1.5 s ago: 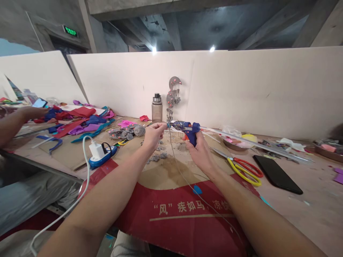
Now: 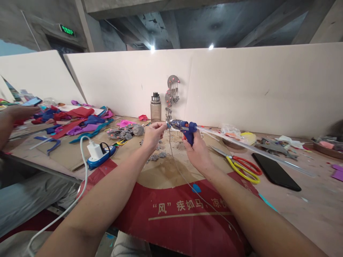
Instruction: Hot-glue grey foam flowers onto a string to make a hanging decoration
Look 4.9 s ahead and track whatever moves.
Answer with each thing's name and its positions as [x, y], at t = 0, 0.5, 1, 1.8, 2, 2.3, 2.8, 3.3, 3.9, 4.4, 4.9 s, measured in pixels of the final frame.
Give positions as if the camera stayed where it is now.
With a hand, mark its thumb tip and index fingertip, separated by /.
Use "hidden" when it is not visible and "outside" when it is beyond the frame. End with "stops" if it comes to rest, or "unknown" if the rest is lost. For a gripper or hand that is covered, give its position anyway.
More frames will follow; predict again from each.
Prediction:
blue hot glue gun: [186, 129] [192, 132] [183, 148] [183, 148] [183, 148] [183, 148] [183, 148] [183, 148] [183, 148] [192, 135] [187, 130]
string with foam flowers: [168, 126] [166, 125] [178, 132] [180, 135] [181, 135] [181, 136] [183, 140] [171, 131] [153, 120] [163, 123] [167, 125]
left hand: [168, 125]/[166, 128] [166, 124]/[164, 127] [175, 133]/[176, 133] [179, 134]/[177, 137] [180, 135]/[177, 137] [181, 136]/[179, 139] [183, 141]/[184, 142] [170, 129]/[170, 131] [153, 118]/[152, 121] [163, 121]/[162, 124] [167, 124]/[164, 126]
right hand: [186, 140]/[185, 132] [189, 143]/[189, 143] [182, 140]/[188, 137] [185, 134]/[185, 137] [185, 134]/[185, 137] [185, 135]/[184, 138] [186, 139]/[186, 142] [182, 141]/[179, 145] [190, 146]/[197, 152] [191, 145]/[192, 142] [182, 140]/[182, 139]

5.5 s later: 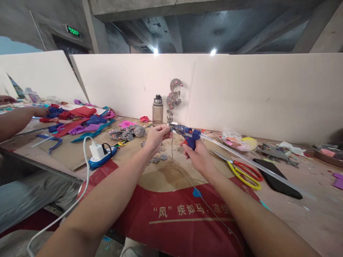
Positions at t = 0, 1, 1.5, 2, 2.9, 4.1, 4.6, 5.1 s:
blue hot glue gun: [188, 135] [187, 134] [188, 135] [188, 135] [186, 150] stops
string with foam flowers: [171, 128] [171, 128] [171, 129] [171, 128] [178, 133] [183, 138] [185, 140] [185, 145]
left hand: [172, 128]/[170, 130] [172, 127]/[170, 130] [172, 127]/[170, 131] [172, 127]/[170, 130] [177, 134]/[178, 134] [182, 138]/[179, 140] [185, 140]/[186, 139] [183, 146]/[185, 148]
right hand: [184, 144]/[183, 141] [184, 144]/[184, 143] [184, 144]/[184, 143] [184, 145]/[185, 143] [185, 143]/[190, 142] [186, 139]/[188, 143] [189, 141]/[189, 144] [188, 145]/[187, 147]

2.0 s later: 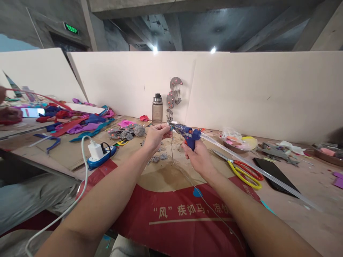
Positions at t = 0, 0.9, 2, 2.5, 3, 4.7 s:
blue hot glue gun: [189, 134] [187, 150] [187, 150] [187, 150] [187, 150] [196, 135]
string with foam flowers: [171, 128] [178, 133] [183, 137] [185, 140] [185, 145] [167, 128]
left hand: [172, 127]/[170, 130] [177, 133]/[178, 133] [182, 137]/[180, 139] [185, 139]/[186, 139] [183, 146]/[186, 147] [168, 126]/[165, 129]
right hand: [184, 144]/[185, 143] [185, 142]/[190, 141] [186, 138]/[188, 142] [190, 141]/[189, 143] [188, 145]/[187, 147] [191, 145]/[190, 143]

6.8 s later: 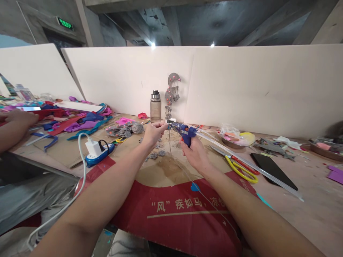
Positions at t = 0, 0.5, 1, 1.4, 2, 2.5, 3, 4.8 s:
blue hot glue gun: [185, 132] [193, 130] [190, 146] [189, 146] [186, 146] [186, 146] hidden [193, 141]
string with foam flowers: [169, 126] [165, 125] [174, 129] [180, 135] [181, 135] [183, 137] [182, 142] [164, 122]
left hand: [169, 125]/[167, 129] [166, 123]/[164, 126] [173, 128]/[172, 131] [176, 134]/[178, 135] [179, 134]/[178, 136] [183, 136]/[182, 139] [181, 142]/[183, 142] [164, 121]/[163, 123]
right hand: [182, 140]/[182, 138] [188, 142]/[185, 141] [192, 144]/[198, 146] [180, 139]/[185, 134] [184, 135]/[184, 138] [186, 135]/[185, 139] [185, 140]/[184, 141] [193, 146]/[193, 145]

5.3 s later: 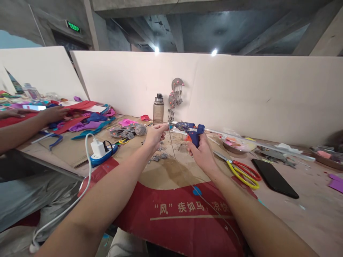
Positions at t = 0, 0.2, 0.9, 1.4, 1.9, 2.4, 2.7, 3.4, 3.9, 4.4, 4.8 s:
blue hot glue gun: [192, 131] [191, 131] [190, 132] [192, 131] [192, 148] [191, 148] [191, 147] stops
string with foam flowers: [170, 127] [171, 128] [172, 129] [171, 128] [175, 131] [184, 137] [184, 137] [185, 139] [188, 141] [187, 142] [184, 141]
left hand: [170, 126]/[167, 128] [171, 127]/[168, 129] [172, 127]/[169, 131] [171, 128]/[168, 131] [174, 130]/[172, 132] [180, 136]/[180, 138] [182, 136]/[180, 138] [187, 137]/[184, 141] [190, 140]/[187, 142] [190, 140]/[187, 142] [186, 138]/[182, 141]
right hand: [190, 142]/[192, 132] [190, 142]/[192, 131] [189, 142]/[190, 132] [190, 141]/[190, 135] [195, 148]/[198, 150] [185, 139]/[187, 140] [186, 138]/[186, 141] [188, 137]/[189, 140] [189, 140]/[190, 143] [189, 140]/[189, 144] [188, 141]/[186, 143]

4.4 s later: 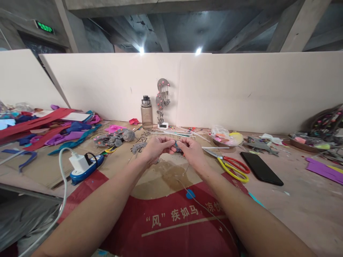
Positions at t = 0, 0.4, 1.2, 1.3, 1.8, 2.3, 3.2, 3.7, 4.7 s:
blue hot glue gun: [178, 151] [178, 151] [178, 151] [186, 151] [187, 130] [184, 132] [177, 134] stops
string with foam flowers: [176, 145] [173, 144] [138, 122] [145, 123] [158, 128] stops
left hand: [178, 142]/[176, 144] [174, 140]/[171, 143] [138, 120]/[137, 123] [145, 122]/[144, 124] [158, 127]/[156, 130] stops
right hand: [178, 142]/[178, 146] [176, 143]/[175, 145] [184, 143]/[188, 152] [186, 151]/[192, 156] [184, 143]/[185, 135] unknown

